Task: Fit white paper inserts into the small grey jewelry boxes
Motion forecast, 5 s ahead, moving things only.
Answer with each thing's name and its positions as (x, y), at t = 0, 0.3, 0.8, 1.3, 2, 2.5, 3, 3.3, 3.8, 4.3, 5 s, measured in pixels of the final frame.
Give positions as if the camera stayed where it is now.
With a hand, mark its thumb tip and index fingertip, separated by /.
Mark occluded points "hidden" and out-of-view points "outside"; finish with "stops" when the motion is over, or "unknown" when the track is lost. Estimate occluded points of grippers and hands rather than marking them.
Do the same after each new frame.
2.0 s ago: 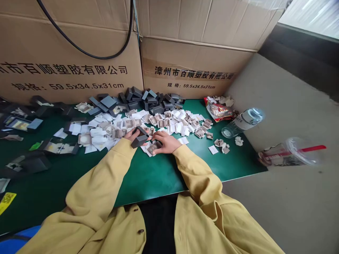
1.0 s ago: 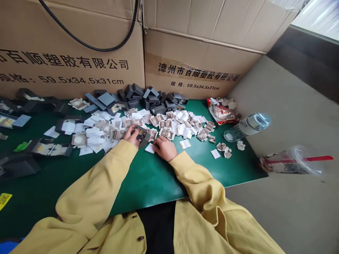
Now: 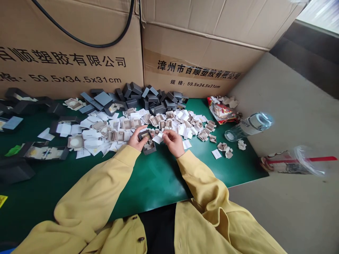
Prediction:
small grey hinged jewelry box: (147, 141) (147, 141) (149, 136) (151, 139) (155, 139) (156, 139) (157, 140) (157, 140) (156, 140) (155, 141) (152, 139)
left hand: (151, 136)/(147, 126) (150, 136)/(148, 127) (145, 136)/(149, 126) (147, 134)/(149, 128) (150, 137)/(151, 130) (151, 137)/(152, 131) (152, 137)/(152, 132) (153, 138)/(153, 132) (154, 139)/(153, 132) (154, 139)/(153, 132) (151, 136)/(147, 130)
right hand: (163, 135)/(162, 135) (164, 134)/(162, 134) (162, 137)/(161, 136) (161, 140)/(157, 140) (161, 139)/(157, 139) (160, 139)/(159, 136) (158, 141)/(156, 137) (158, 142)/(156, 139) (157, 140)/(158, 141) (156, 141)/(158, 142) (161, 139)/(158, 136)

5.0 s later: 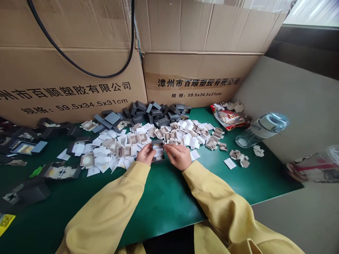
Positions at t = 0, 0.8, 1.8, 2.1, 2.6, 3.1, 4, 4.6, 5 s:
small grey hinged jewelry box: (158, 152) (151, 147) (155, 150) (159, 150) (163, 151) (164, 151) (165, 153) stops
flat white paper card: hidden (173, 143) (173, 142) (174, 141) (166, 143) (164, 146) (164, 149) hidden hidden
left hand: (157, 148)/(154, 142) (150, 145)/(148, 140) (155, 147)/(155, 141) (156, 149)/(157, 140) (159, 151)/(159, 142) (159, 150)/(159, 143) (161, 152)/(162, 145) (162, 154)/(163, 146) (161, 156)/(163, 146)
right hand: (167, 150)/(164, 148) (175, 142)/(172, 137) (171, 149)/(166, 142) (174, 142)/(172, 140) (173, 146)/(172, 144) (171, 147)/(167, 147) (169, 146)/(171, 145) (168, 147)/(169, 145) (167, 148)/(168, 147)

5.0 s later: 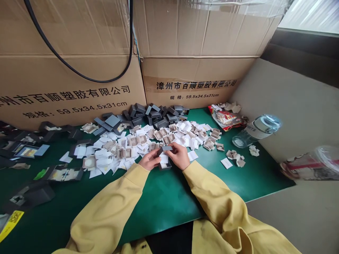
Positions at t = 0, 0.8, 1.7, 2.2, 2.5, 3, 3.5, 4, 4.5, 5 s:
small grey hinged jewelry box: (164, 157) (158, 150) (152, 155) (146, 151) (147, 153) (150, 154) (147, 153) (150, 154) (152, 150) (160, 149)
folded white paper box insert: (169, 139) (169, 140) (164, 148) (160, 148) (159, 149) (161, 151) (160, 151) (162, 150) (163, 146) (165, 146)
left hand: (161, 158)/(163, 148) (155, 150)/(158, 145) (151, 148)/(156, 147) (144, 145)/(150, 144) (145, 145)/(153, 145) (148, 148)/(153, 145) (147, 148)/(152, 145) (149, 148)/(156, 144) (148, 147)/(153, 143) (156, 151)/(156, 142)
right hand: (166, 150)/(167, 149) (170, 145)/(167, 142) (168, 152)/(167, 146) (165, 154)/(164, 141) (164, 156)/(162, 143) (164, 157)/(162, 146) (163, 157)/(162, 145) (163, 157)/(162, 146) (168, 147)/(168, 141) (166, 150)/(166, 143)

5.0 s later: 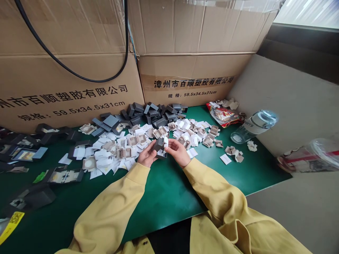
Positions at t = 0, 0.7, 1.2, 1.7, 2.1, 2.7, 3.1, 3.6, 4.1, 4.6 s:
folded white paper box insert: (165, 144) (163, 149) (162, 150) (161, 150) (159, 149) (163, 150) (163, 152) stops
left hand: (156, 150)/(155, 140) (155, 149)/(155, 140) (155, 148)/(154, 140) (154, 148)/(155, 140) (152, 146)/(155, 141) (156, 150)/(156, 143) stops
right hand: (165, 148)/(166, 141) (161, 155)/(161, 146) (161, 157)/(162, 151) (161, 158)/(161, 152) (162, 156)/(160, 152) (161, 153)/(162, 147) (162, 155)/(160, 151) (160, 158)/(159, 154) (159, 157)/(159, 151) (159, 169)/(159, 152)

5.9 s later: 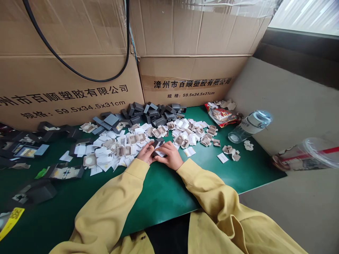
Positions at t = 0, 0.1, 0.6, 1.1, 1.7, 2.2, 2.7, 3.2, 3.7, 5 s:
small grey hinged jewelry box: (158, 148) (158, 148) (154, 148) (158, 149) (158, 148) (155, 149) (159, 147) (166, 149) (168, 147) (165, 149)
right hand: (154, 158)/(155, 151) (154, 158)/(154, 151) (156, 154)/(153, 150) (161, 146)/(163, 156) (162, 148)/(161, 150) (159, 151)/(157, 150) (164, 149)/(163, 147) (165, 148)/(166, 150) (167, 145)/(169, 145) (164, 150)/(164, 150)

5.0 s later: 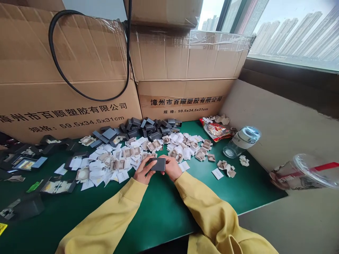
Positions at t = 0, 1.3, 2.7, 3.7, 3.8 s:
small grey hinged jewelry box: (158, 164) (105, 131) stops
open grey jewelry box with glue patches: (76, 162) hidden (116, 155) (139, 159) (142, 159)
left hand: (155, 171)/(158, 162) (109, 134)/(103, 126) (114, 146)/(114, 146) (134, 154)/(143, 152) (136, 155)/(145, 153)
right hand: (157, 165)/(157, 165) (165, 161)/(159, 155) (160, 161)/(156, 158) (165, 162)/(166, 157) (166, 164)/(166, 159)

